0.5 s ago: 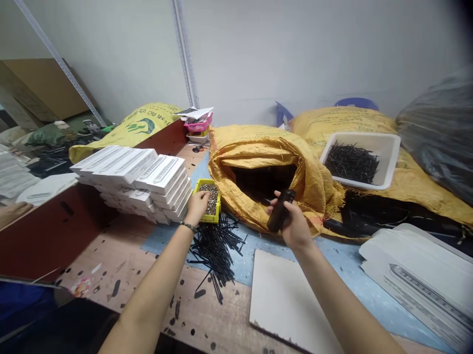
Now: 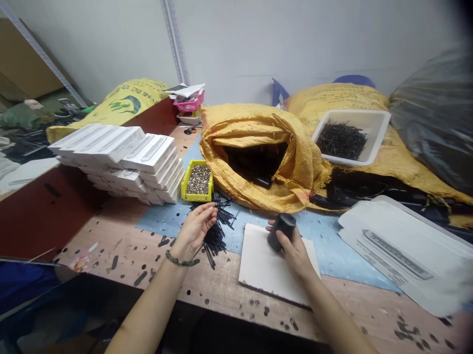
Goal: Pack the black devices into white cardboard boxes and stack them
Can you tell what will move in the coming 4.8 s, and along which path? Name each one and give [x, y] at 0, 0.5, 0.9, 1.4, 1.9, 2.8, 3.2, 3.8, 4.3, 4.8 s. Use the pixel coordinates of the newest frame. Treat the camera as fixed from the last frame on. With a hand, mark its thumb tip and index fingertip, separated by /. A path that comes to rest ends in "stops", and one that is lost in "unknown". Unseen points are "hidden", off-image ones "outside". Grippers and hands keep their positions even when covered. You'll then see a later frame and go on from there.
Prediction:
white cardboard box: hidden hidden hidden hidden hidden [383, 231] [255, 265] [247, 272] [248, 250] [244, 251]
black device: [281, 232] [272, 238] [288, 243] [286, 243] [297, 251] [284, 220] stops
left hand: [214, 209]/[214, 206] [245, 237]/[241, 235] [251, 241]/[247, 241] [254, 240]/[253, 243] [225, 261]/[206, 225] [255, 245]/[243, 216] [275, 265]/[278, 244] [264, 278]/[266, 258] [251, 257]/[251, 233] [247, 253]/[246, 233]
right hand: [276, 230]/[276, 222] [275, 247]/[278, 234] [294, 229]/[299, 228] [294, 229]/[300, 233] [292, 252]/[300, 250] [385, 237]/[382, 234] [273, 263]/[263, 239] [258, 229]/[238, 226] [260, 229]/[245, 218] [252, 241]/[250, 240]

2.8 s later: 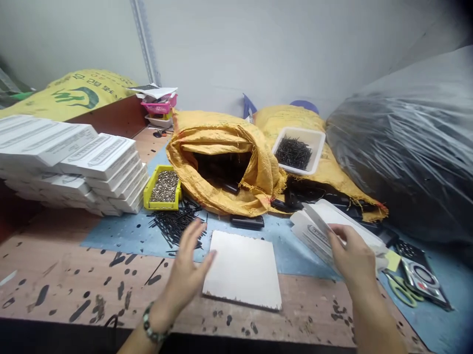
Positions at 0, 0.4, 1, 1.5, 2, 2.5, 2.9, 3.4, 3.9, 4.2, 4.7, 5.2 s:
white cardboard box: [319, 226] [210, 271] [201, 280] [206, 256] [201, 259] [202, 253] [157, 244] [162, 245] [152, 244] [163, 257] [173, 253] [173, 251]
black device: [247, 221] [247, 221] [247, 221] [247, 221] [247, 221] [247, 221] [251, 220] [184, 224] [182, 239] [181, 248] [180, 244] hidden
left hand: [217, 250]/[207, 221] [229, 267]/[235, 246] [218, 282]/[225, 262] [212, 262]/[212, 238] [208, 259]/[205, 238] [212, 259]/[199, 228] [187, 257]/[181, 236] [166, 252]/[163, 234] [157, 258]/[156, 241] [160, 268]/[170, 240] [189, 271]/[165, 233] [183, 258]/[182, 233]
right hand: [320, 231]/[319, 229] [229, 265]/[219, 243] [217, 234]/[200, 231] [220, 233]/[208, 223] [211, 246]/[208, 245] [219, 242]/[218, 229] [230, 224]/[224, 219] [191, 227]/[196, 208] [192, 234]/[191, 238] [182, 234]/[183, 240] [183, 237]/[185, 228] [183, 251]/[173, 233]

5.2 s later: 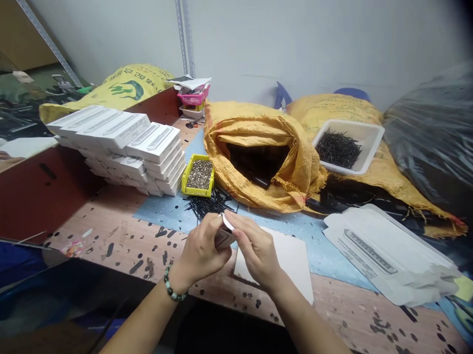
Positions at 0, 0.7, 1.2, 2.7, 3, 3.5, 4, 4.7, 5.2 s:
white cardboard box: [225, 232] [179, 152] [164, 136] [161, 141] stops
white cardboard box: hidden hidden hidden hidden hidden hidden hidden [363, 236] [272, 252]
black device: hidden hidden hidden [299, 241] [282, 236] [288, 239] [280, 245] [228, 220] [228, 220]
left hand: [223, 241]/[227, 218] [188, 165]/[177, 143] [188, 148]/[186, 140] [249, 236]/[242, 234] [250, 236]/[243, 235] [258, 241]/[253, 243] [227, 230]/[225, 223] [272, 260]/[266, 243] [281, 278]/[279, 253]
right hand: [233, 234]/[223, 216] [258, 178]/[255, 174] [254, 181]/[254, 172] [302, 230]/[303, 226] [297, 226]/[298, 224] [294, 232]/[300, 234] [267, 242]/[269, 236] [370, 251]/[363, 243] [283, 257]/[278, 242]

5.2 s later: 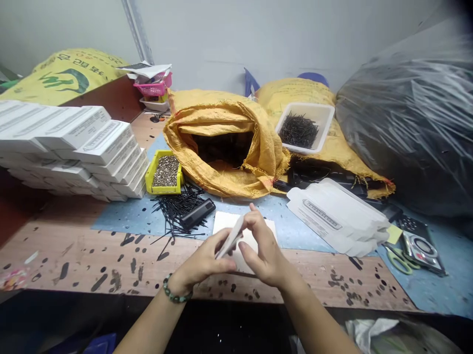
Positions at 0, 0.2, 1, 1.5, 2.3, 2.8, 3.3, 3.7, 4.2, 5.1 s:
white cardboard box: [231, 239] [218, 271] [204, 240] [173, 228] [163, 233] [135, 227] [169, 242] [173, 236] [168, 236] [113, 130]
black device: [197, 214] [197, 214] [197, 214] [196, 209] [195, 200] [133, 222] [154, 226] [172, 230] hidden hidden
thin black stick: hidden hidden hidden hidden hidden [191, 232] [171, 226] hidden hidden hidden
left hand: [238, 262]/[242, 237] [229, 266]/[242, 267] [209, 250]/[210, 224] [183, 236]/[163, 211] [165, 241]/[158, 226] [148, 234]/[128, 228] [168, 247]/[168, 229] [174, 252]/[166, 220] [177, 246]/[171, 218] [122, 153]/[109, 135]
right hand: [241, 242]/[235, 229] [243, 229]/[233, 213] [218, 225]/[200, 212] [191, 217]/[189, 210] [192, 189]/[209, 178] [197, 232]/[194, 237] [185, 223]/[185, 229] [182, 222]/[174, 202] [173, 230]/[161, 214] [203, 190]/[203, 180]

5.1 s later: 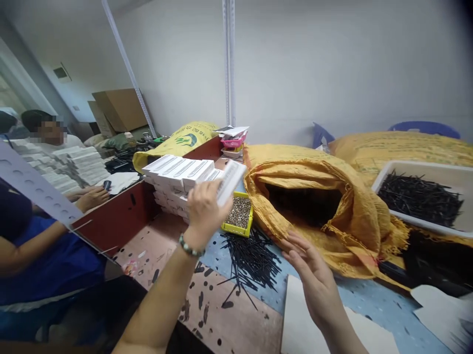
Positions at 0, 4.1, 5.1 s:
white cardboard box: [228, 182] [235, 156] [236, 150]
stack of white boxes: [177, 185] [213, 169] [212, 163]
right hand: [292, 251]/[288, 237] [239, 165]/[223, 177] [236, 179]/[232, 182]

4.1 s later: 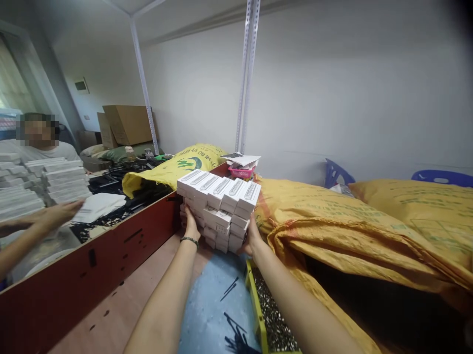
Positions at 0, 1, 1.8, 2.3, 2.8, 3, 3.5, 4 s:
stack of white boxes: [218, 208] [217, 198] stops
open orange woven sack: [362, 275] [362, 275] [388, 299] [430, 305] [388, 293] [441, 323] outside outside
right hand: [255, 210]/[230, 222] [259, 247]/[249, 244] [409, 253]/[405, 240] [425, 267]/[418, 253] unknown

